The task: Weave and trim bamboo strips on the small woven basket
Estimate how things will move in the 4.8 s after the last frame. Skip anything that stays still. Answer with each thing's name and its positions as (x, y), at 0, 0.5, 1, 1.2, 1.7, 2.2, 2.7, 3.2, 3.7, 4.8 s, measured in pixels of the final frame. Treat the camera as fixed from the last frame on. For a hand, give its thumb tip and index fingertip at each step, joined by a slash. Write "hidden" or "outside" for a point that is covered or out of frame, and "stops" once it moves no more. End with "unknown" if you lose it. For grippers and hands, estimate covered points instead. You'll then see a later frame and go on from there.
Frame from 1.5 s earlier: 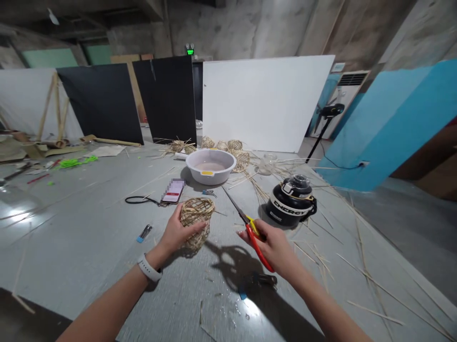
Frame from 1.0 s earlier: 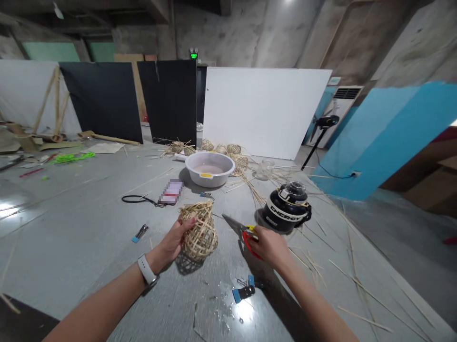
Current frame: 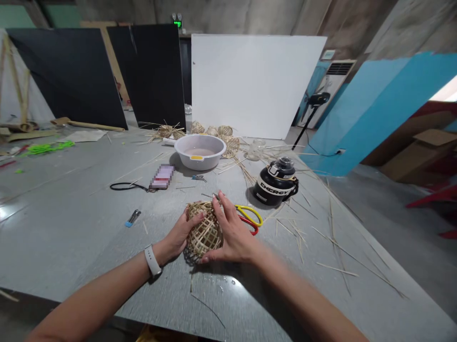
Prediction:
small woven bamboo basket: (203, 233) (205, 230) (200, 221) (200, 220) (198, 224) (195, 222) (199, 217) (200, 219) stops
left hand: (205, 213)/(205, 204) (198, 207)/(204, 201) (194, 211)/(195, 191) (195, 217)/(194, 191) (193, 214)/(183, 190) (194, 206)/(195, 200) (197, 214)/(192, 195) (198, 216)/(192, 194) (196, 213)/(192, 196) (194, 207)/(199, 202)
right hand: (201, 262)/(212, 198) (205, 258)/(212, 197) (211, 241)/(217, 199) (212, 240)/(219, 198) (213, 229)/(218, 200) (210, 220)/(213, 207) (204, 211)/(213, 198) stops

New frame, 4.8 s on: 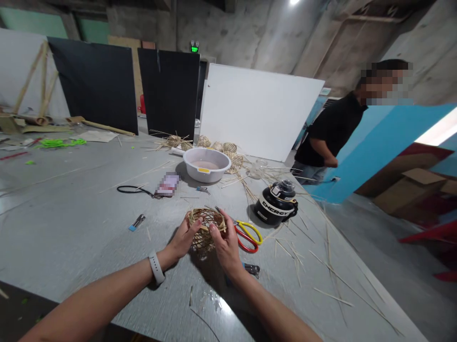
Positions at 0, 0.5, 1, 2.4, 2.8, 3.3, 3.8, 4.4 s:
small woven bamboo basket: (205, 233) (201, 230) (211, 227) (215, 242) (208, 251) stops
left hand: (200, 218)/(204, 214) (200, 216)/(202, 210) (213, 235)/(200, 210) (208, 263)/(210, 214) (201, 271)/(215, 226) (200, 268)/(215, 229) (194, 275)/(212, 232) (194, 274)/(211, 235)
right hand: (212, 224)/(218, 210) (219, 222)/(220, 206) (227, 215)/(219, 205) (218, 221)/(217, 222) (225, 216)/(224, 224) (220, 221)/(217, 218) (224, 220)/(219, 221) (225, 214)/(224, 227)

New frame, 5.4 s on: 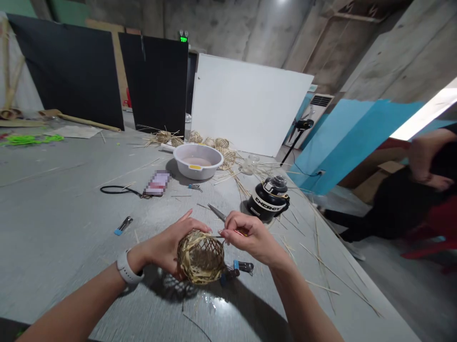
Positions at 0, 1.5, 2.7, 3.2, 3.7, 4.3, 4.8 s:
small woven bamboo basket: (201, 257) (201, 250) (202, 242) (199, 239) (178, 251) (175, 260) (174, 267)
left hand: (187, 281)/(209, 233) (192, 274)/(202, 217) (199, 269)/(198, 212) (190, 269)/(201, 218) (160, 264)/(196, 229) (151, 275)/(194, 241) (146, 274)/(198, 243)
right hand: (220, 232)/(231, 243) (219, 216)/(215, 217) (223, 219)/(229, 231) (227, 214)/(227, 225) (215, 227)/(219, 232) (211, 236)/(219, 243) (211, 241)/(219, 248)

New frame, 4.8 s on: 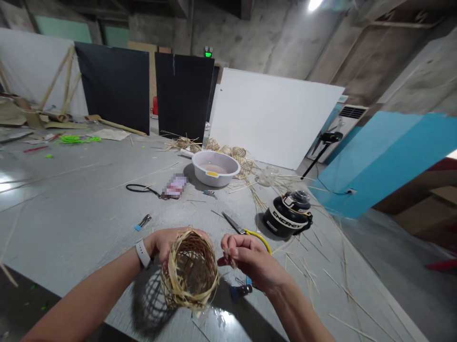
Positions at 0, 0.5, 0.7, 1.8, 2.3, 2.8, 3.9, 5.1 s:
small woven bamboo basket: (190, 271) (188, 266) (188, 263) (185, 293) (185, 297) (187, 302) (198, 285) (203, 295)
right hand: (228, 251)/(235, 259) (227, 249)/(234, 261) (230, 244)/(237, 258) (233, 288)/(243, 294) (234, 293)/(245, 298) (235, 299)/(246, 302) (213, 260)/(212, 263) (216, 246)/(218, 249)

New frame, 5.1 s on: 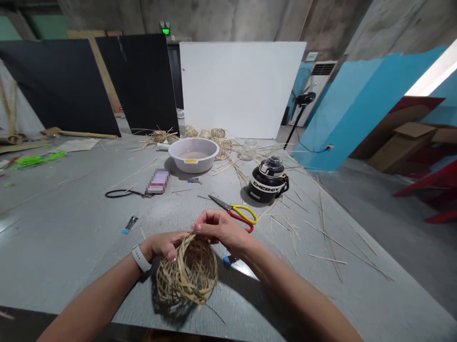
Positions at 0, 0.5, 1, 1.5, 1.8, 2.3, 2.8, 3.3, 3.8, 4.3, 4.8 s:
small woven bamboo basket: (189, 271) (197, 235) (193, 224) (191, 219) (189, 223) (192, 220) stops
left hand: (172, 266)/(210, 248) (187, 262)/(200, 203) (173, 229)/(190, 194) (183, 202)/(186, 203) (187, 204)/(187, 206) (188, 206)/(188, 216) (188, 208)/(184, 220) (188, 210)/(189, 218) (189, 214)/(186, 225) (186, 211)/(184, 222) (184, 208)/(184, 218)
right hand: (191, 226)/(198, 228) (213, 198)/(217, 205) (195, 237)/(200, 197) (192, 228)/(196, 200) (193, 225)/(196, 203) (198, 221)/(197, 203) (202, 218)/(196, 203) (200, 219)/(196, 203) (201, 216)/(196, 203) (198, 219)/(194, 205) (199, 219)/(193, 207)

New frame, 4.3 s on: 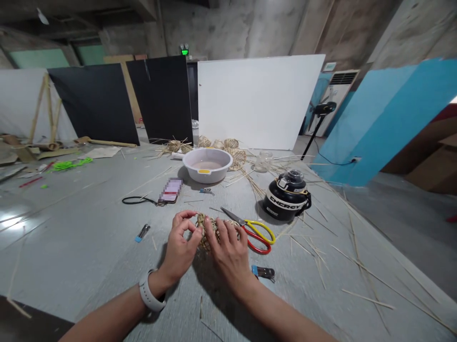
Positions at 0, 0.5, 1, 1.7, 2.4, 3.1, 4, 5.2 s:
small woven bamboo basket: (205, 233) (206, 234) (210, 229) (208, 229) (188, 222) (191, 223) (215, 253) (200, 253)
left hand: (199, 226)/(196, 237) (197, 222)/(196, 233) (194, 215)/(198, 216) (206, 226)/(209, 229) (201, 228)/(205, 224) (202, 231)/(210, 225) (202, 237)/(207, 242) (205, 223)/(200, 234)
right hand: (211, 234)/(207, 219) (212, 235)/(206, 221) (217, 232)/(215, 215) (211, 236)/(211, 218) (210, 233)/(208, 218) (208, 237)/(207, 223) (224, 221)/(217, 212) (201, 244)/(211, 245)

